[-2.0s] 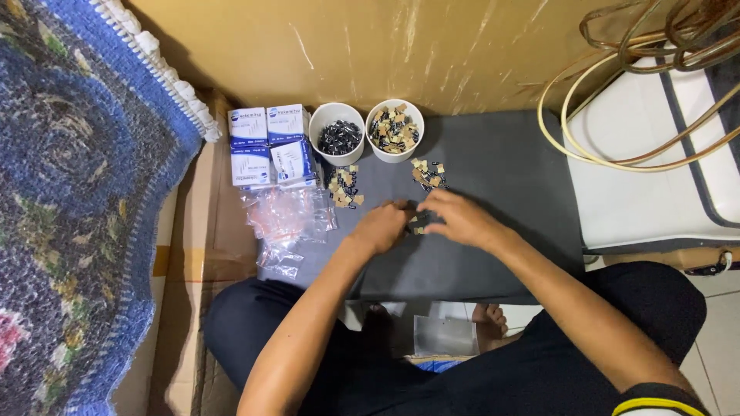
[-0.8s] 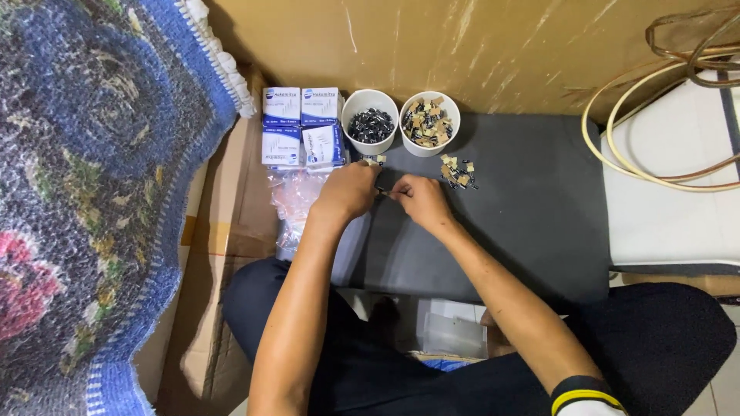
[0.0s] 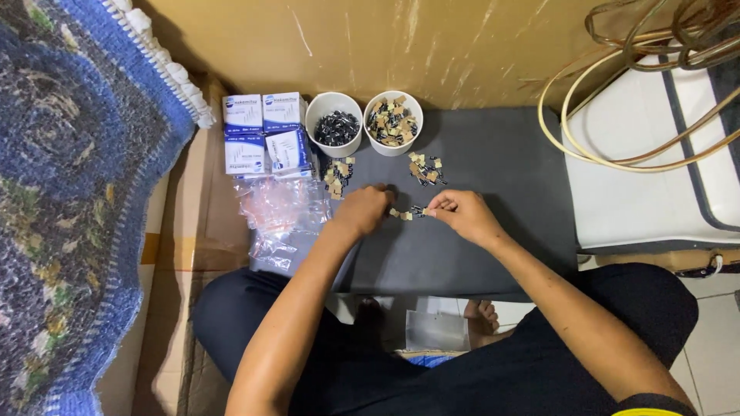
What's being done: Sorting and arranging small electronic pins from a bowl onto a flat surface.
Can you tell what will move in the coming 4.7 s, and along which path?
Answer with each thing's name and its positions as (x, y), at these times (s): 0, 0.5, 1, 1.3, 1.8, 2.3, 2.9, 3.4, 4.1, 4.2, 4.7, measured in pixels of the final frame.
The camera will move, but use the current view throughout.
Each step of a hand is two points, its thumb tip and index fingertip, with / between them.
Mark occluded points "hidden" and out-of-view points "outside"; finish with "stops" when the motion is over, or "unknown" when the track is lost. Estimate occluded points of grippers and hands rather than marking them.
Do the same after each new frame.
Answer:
small black pin with tan square tab: hidden hidden hidden hidden hidden (426, 209) (427, 211) (439, 202) (445, 207) stops
right hand: (432, 216)/(431, 209) (431, 218)/(427, 214) (434, 210)/(429, 205) (434, 209)/(427, 208) (430, 211)/(426, 206) (428, 214)/(423, 205) (429, 214)/(423, 205) (445, 218)/(438, 210) (423, 231)/(423, 230) (423, 236)/(421, 233) (457, 210)/(454, 205)

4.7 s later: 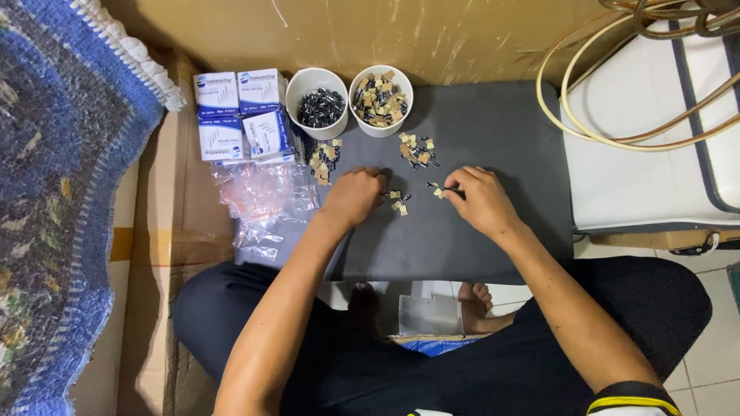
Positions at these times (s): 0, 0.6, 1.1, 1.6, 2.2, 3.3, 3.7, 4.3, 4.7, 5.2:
left hand: (378, 199)/(380, 187) (396, 202)/(397, 191) (388, 205)/(395, 196) (385, 207)/(391, 191) (385, 202)/(394, 186) (372, 205)/(369, 199) (373, 219)/(371, 207) (380, 212)/(376, 207) (376, 215)/(377, 210) (377, 208)/(379, 197)
right hand: (451, 194)/(448, 188) (451, 180)/(448, 174) (411, 221)/(406, 214) (415, 215)/(412, 209) (426, 200)/(422, 195) (392, 237)/(390, 226) (396, 234)/(389, 223) stops

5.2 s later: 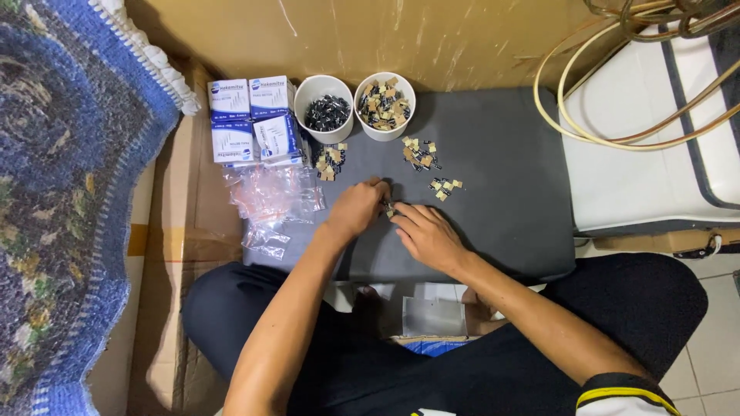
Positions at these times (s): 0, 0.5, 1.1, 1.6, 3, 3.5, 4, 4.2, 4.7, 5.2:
left hand: (381, 208)/(383, 198) (385, 207)/(391, 194) (326, 178)/(323, 162) (323, 176)/(320, 156) (378, 206)/(384, 185) (383, 208)/(388, 186) (404, 210)/(405, 195) (404, 213)/(407, 193) (401, 213)/(403, 191) (339, 172)/(337, 164)
right hand: (399, 229)/(393, 219) (415, 211)/(412, 201) (346, 164)/(340, 155) (340, 167)/(337, 162) (399, 208)/(395, 194) (398, 207)/(394, 193) (443, 197)/(437, 187) (445, 196)/(442, 178) (431, 204)/(428, 189) (404, 222)/(400, 209)

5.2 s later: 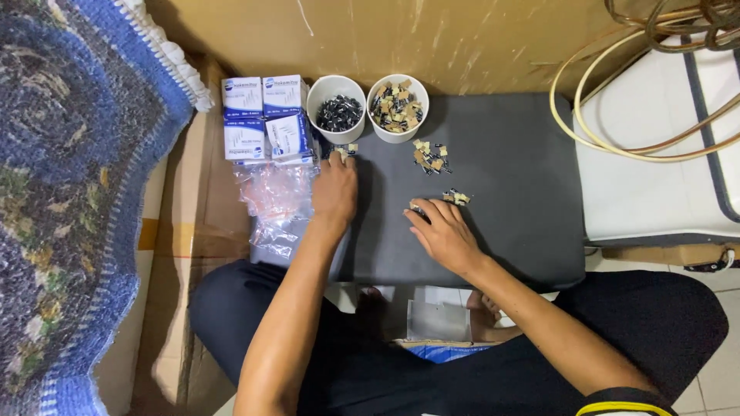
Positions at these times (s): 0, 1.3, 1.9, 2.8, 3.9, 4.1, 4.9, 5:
left hand: (347, 174)/(346, 166) (365, 196)/(368, 189) (351, 168)/(351, 165) (350, 173)/(351, 174) (368, 182)/(368, 178) (373, 175)/(376, 173) (359, 184)/(356, 179) (353, 180)/(350, 176)

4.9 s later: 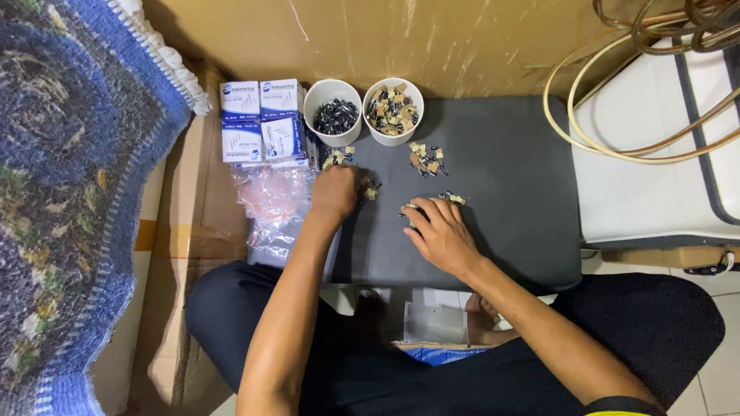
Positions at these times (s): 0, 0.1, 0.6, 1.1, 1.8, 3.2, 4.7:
bunch of small black pins with tan square tabs: (410, 210) (410, 210) (410, 210) (410, 210) (436, 213) stops
left hand: (357, 186)/(353, 181) (350, 182)/(347, 178) (364, 193)/(359, 184) (380, 202)/(375, 189) (425, 232)/(425, 209) (424, 222)/(429, 189) (425, 221)/(430, 192)
right hand: (407, 229)/(405, 209) (407, 230)/(405, 210) (425, 210)/(425, 188) (462, 199)/(462, 181) (443, 227)/(443, 196) (436, 237)/(437, 199) (440, 228)/(439, 196)

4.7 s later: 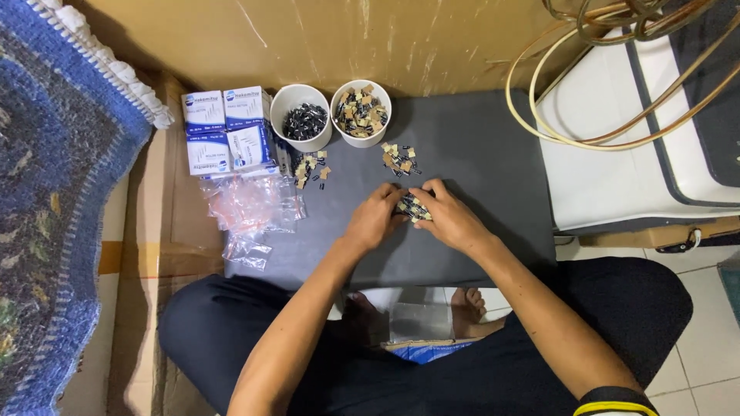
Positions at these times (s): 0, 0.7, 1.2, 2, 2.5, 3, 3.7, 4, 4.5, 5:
bunch of small black pins with tan square tabs: (414, 208) (416, 209) (414, 210) (414, 218) (416, 217) (417, 218) (412, 224) stops
small black pin with tan square tab: hidden hidden hidden (411, 205) (423, 200) (426, 185) stops
left hand: (404, 220)/(406, 191) (403, 219)/(404, 198) (381, 204)/(376, 192) (404, 229)/(401, 218) (402, 223)/(403, 213) (405, 220)/(410, 209) (401, 220)/(405, 209) (399, 219)/(400, 211) stops
right hand: (418, 227)/(415, 195) (423, 229)/(418, 195) (424, 222)/(419, 193) (420, 210)/(412, 200) (431, 210)/(425, 202) (438, 209)/(435, 207) (430, 216)/(427, 207) (426, 218)/(423, 213) (427, 218)/(423, 214) (439, 200)/(436, 192)

